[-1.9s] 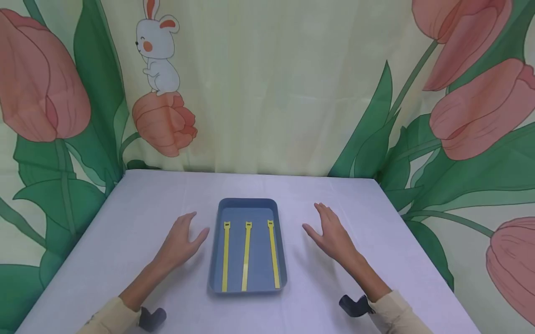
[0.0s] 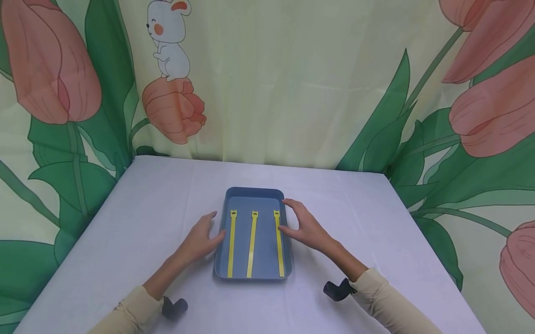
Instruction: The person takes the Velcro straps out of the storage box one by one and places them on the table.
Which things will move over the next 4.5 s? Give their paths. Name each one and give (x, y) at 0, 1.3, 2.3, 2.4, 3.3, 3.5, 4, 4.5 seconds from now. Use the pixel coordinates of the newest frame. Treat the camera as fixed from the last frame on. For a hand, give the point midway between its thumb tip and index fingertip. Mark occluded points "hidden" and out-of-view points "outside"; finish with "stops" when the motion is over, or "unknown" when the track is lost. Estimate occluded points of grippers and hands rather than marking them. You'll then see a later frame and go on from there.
right hand: (283, 215) (271, 213) (260, 218) (259, 218) (254, 222) (254, 223) (248, 220) (246, 225)

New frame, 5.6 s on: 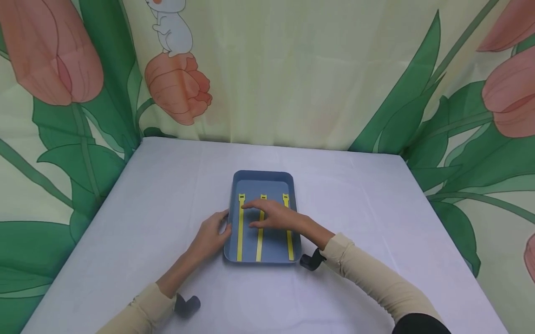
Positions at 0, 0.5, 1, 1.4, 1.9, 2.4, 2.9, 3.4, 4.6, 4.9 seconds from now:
right hand: (249, 219) (245, 218) (246, 215) (240, 207) (240, 218) (242, 225) stops

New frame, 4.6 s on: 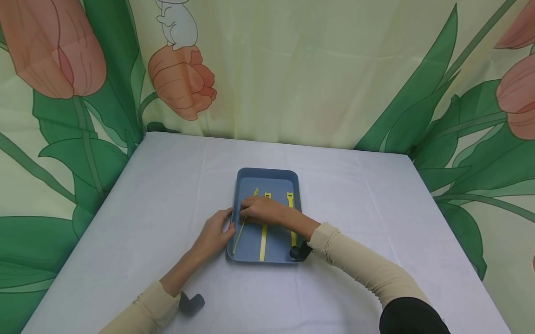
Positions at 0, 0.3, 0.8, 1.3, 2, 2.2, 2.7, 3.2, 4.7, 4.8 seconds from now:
yellow Velcro strap: (244, 223) (244, 223) (243, 223) (245, 221) (251, 219) (252, 220) (257, 220) (260, 220) (290, 213) (292, 211)
right hand: (244, 223) (244, 224) (243, 223) (246, 222) (252, 220) (254, 220) (258, 220) (262, 220) (294, 212) (296, 211)

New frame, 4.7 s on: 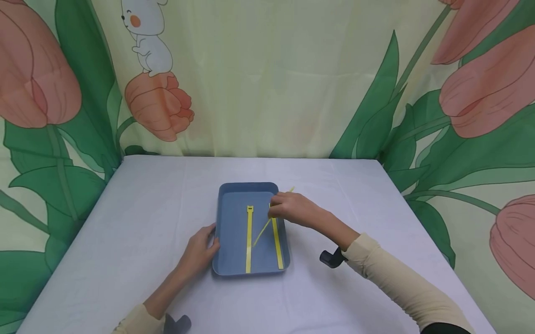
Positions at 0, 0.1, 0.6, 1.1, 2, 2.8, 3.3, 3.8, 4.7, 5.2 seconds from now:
yellow Velcro strap: (270, 220) (271, 218) (277, 220) (283, 219) (286, 217) (296, 208) (306, 211) (304, 214) (301, 220) (299, 219)
right hand: (273, 219) (275, 218) (282, 220) (286, 220) (293, 218) (300, 212) (305, 209) (305, 211) (302, 216) (301, 217)

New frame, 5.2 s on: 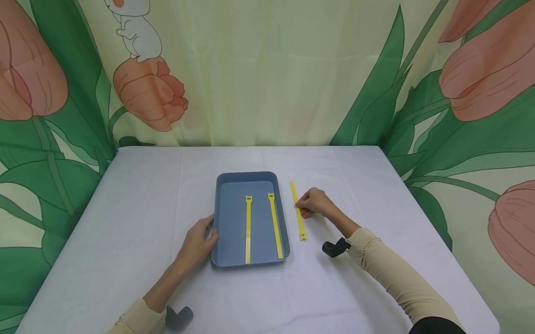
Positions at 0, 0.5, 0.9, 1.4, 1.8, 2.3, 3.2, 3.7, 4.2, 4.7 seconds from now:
right hand: (300, 207) (301, 207) (303, 204) (300, 191) (288, 187) (276, 191) (261, 207) (254, 213) (248, 220) (245, 221)

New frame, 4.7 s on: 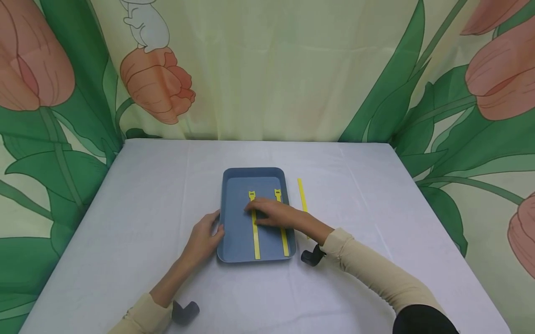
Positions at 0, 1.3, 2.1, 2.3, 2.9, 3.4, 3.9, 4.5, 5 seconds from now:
yellow Velcro strap: (255, 225) (251, 224) (250, 224) (250, 224) (252, 224) (251, 224) (252, 218) (256, 209) (267, 204)
right hand: (252, 218) (251, 221) (251, 223) (252, 223) (252, 224) (253, 223) (255, 217) (260, 209) (271, 205)

